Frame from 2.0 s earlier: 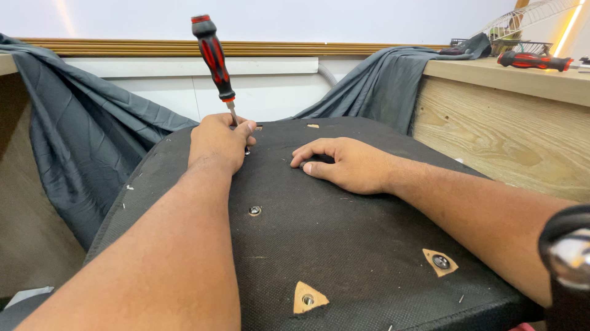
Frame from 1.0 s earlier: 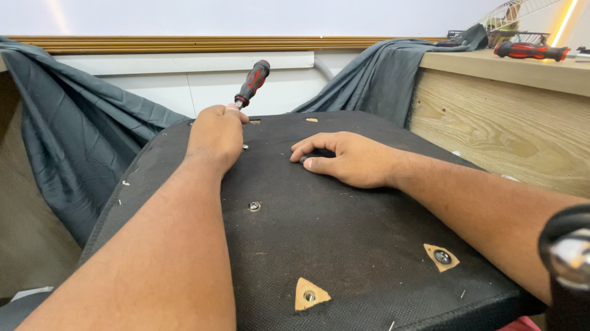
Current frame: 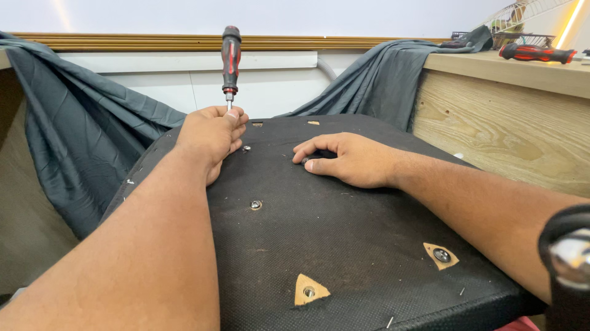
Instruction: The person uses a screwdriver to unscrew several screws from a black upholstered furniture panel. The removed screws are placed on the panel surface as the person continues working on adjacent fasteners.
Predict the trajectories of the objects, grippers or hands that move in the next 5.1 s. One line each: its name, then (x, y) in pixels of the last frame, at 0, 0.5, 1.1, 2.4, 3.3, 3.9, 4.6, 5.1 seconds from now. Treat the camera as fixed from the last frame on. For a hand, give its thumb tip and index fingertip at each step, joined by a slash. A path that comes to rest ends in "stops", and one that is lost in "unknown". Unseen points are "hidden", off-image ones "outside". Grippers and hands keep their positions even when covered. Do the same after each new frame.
red and black screwdriver: (230, 85) (222, 80) (220, 78) (220, 81) (347, 114) (352, 109) stops
left hand: (236, 110)/(243, 113) (246, 117)/(246, 113) (238, 117)/(240, 109) (239, 121)/(241, 126) (319, 129)/(318, 142) (239, 147)/(240, 146) (235, 149)/(239, 138) (234, 148)/(240, 148)
right hand: (308, 166)/(296, 162) (308, 166)/(294, 160) (307, 165)/(294, 161) (306, 166)/(293, 162) (323, 113)/(311, 137) (331, 111)/(322, 133) (330, 111)/(319, 137) (328, 112)/(317, 141)

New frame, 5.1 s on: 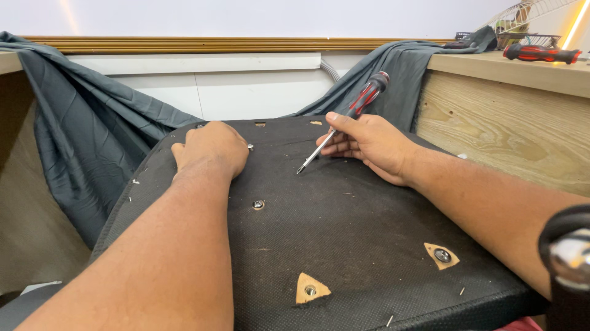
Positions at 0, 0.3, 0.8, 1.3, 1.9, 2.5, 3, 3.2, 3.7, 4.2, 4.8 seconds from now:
left hand: (238, 149)/(245, 149) (238, 147)/(248, 141) (231, 147)/(241, 154) (230, 148)/(244, 135) (235, 144)/(242, 152) (294, 137)/(292, 136) (240, 149)/(243, 155) (239, 148)/(251, 141) (239, 152)/(248, 165) (236, 146)/(241, 140) (243, 146)/(248, 132)
right hand: (332, 113)/(321, 141) (332, 113)/(321, 141) (332, 113)/(321, 142) (333, 115)/(322, 142) (332, 115)/(323, 143) (336, 109)/(329, 138) (336, 110)/(334, 139) stops

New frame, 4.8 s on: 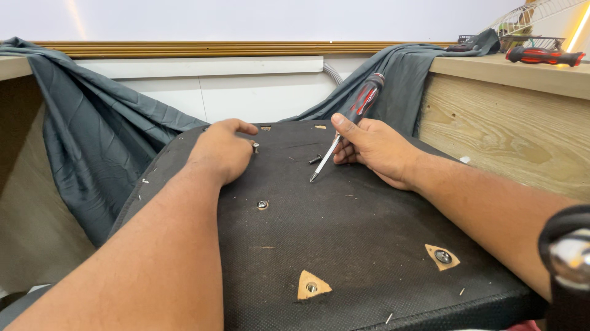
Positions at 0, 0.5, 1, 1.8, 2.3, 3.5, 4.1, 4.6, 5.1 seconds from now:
red and black screwdriver: (354, 116) (354, 117) (355, 116) (347, 120) (327, 137) (321, 158) (321, 155) (324, 159) (324, 153)
left hand: (246, 149)/(251, 135) (232, 145)/(247, 135) (238, 144)/(248, 139) (254, 149)/(249, 149) (259, 154)/(256, 141) (277, 158)/(263, 146) (259, 148)/(255, 142) (263, 145)/(252, 149) (256, 147)/(253, 146)
right hand: (338, 115)/(338, 145) (338, 116)/(337, 146) (338, 115)/(336, 145) (330, 130)/(322, 141) (316, 153)/(312, 160) (313, 173)/(316, 161) (313, 166)/(315, 169) (316, 175)/(321, 179) (318, 170)/(317, 169)

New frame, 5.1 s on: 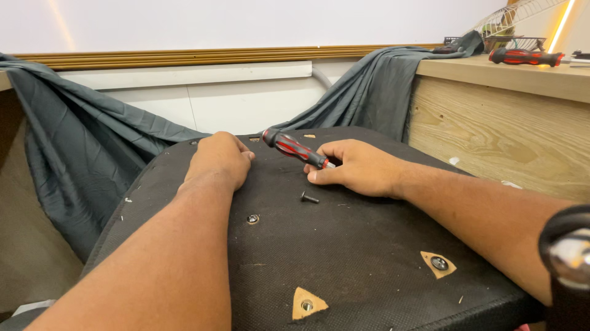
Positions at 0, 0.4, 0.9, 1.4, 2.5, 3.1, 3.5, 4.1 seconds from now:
left hand: (250, 156)/(247, 155) (255, 146)/(235, 157) (225, 147)/(230, 140) (240, 158)/(242, 144) (246, 160)/(250, 157) (247, 157)/(242, 148) (248, 160)/(249, 156) (258, 162)/(234, 160)

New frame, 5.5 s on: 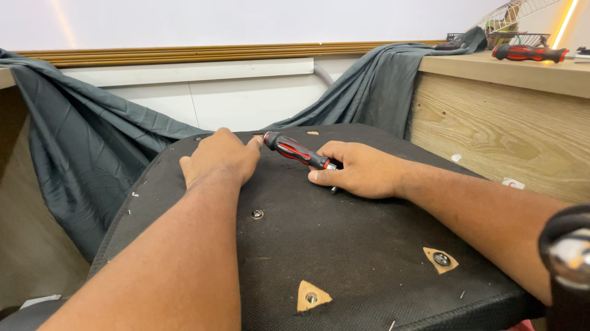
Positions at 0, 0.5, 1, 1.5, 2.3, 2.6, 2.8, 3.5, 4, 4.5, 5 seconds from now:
red and black screwdriver: (319, 162) (319, 161) (319, 160) (320, 161) (316, 162) (314, 161) (314, 160) (315, 160) (334, 128) (335, 130) (324, 144)
long silver screw: hidden hidden hidden hidden (248, 149) (247, 149) (247, 148) (239, 140) (292, 173) (294, 171) (296, 168)
left hand: (257, 141)/(233, 151) (256, 149)/(245, 155) (258, 142)/(235, 150) (250, 148)/(249, 152) (251, 155)/(242, 145) (251, 157)/(243, 153) (255, 156)/(243, 149) (252, 143)/(232, 148) (297, 155)/(288, 164) (330, 161)/(321, 164) (248, 151)/(245, 151)
right hand: (312, 178)/(317, 171) (312, 175)/(321, 175) (310, 175)/(319, 173) (311, 176)/(320, 175) (307, 176)/(320, 171) (306, 175)/(320, 171) (306, 174)/(318, 170) (306, 173)/(318, 171) (323, 137)/(324, 148) (323, 138)/(326, 150) (315, 158)/(320, 167)

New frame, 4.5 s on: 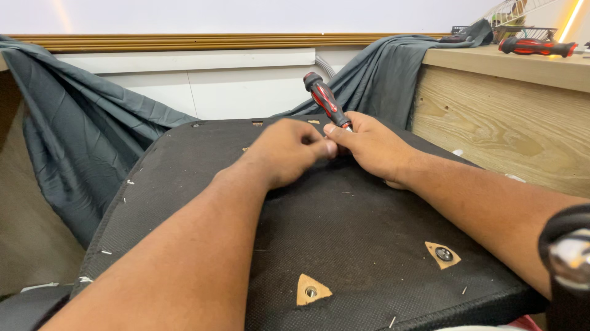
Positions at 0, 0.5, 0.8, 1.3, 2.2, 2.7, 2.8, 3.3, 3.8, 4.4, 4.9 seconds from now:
red and black screwdriver: (338, 119) (327, 133) (327, 132) (326, 132) (327, 133) (327, 133) (327, 133) (327, 133) (325, 136) (320, 147) (320, 147)
left hand: (333, 150)/(324, 153) (249, 139)/(246, 139) (249, 140)/(248, 141) (254, 141)/(236, 136) (243, 146)/(248, 141) (252, 142)/(251, 141) (252, 142)/(252, 142) (254, 142)/(245, 142) (254, 139)/(237, 141) (249, 139)/(245, 139) (249, 138)/(242, 139)
right hand: (326, 126)/(328, 139) (318, 147)/(323, 156) (316, 146)/(320, 156) (316, 145)/(320, 157) (316, 144)/(320, 156) (316, 145)/(320, 157) (316, 145)/(320, 157) (316, 145)/(320, 155) (315, 150)/(320, 158) (311, 162)/(318, 157) (311, 162)/(318, 158)

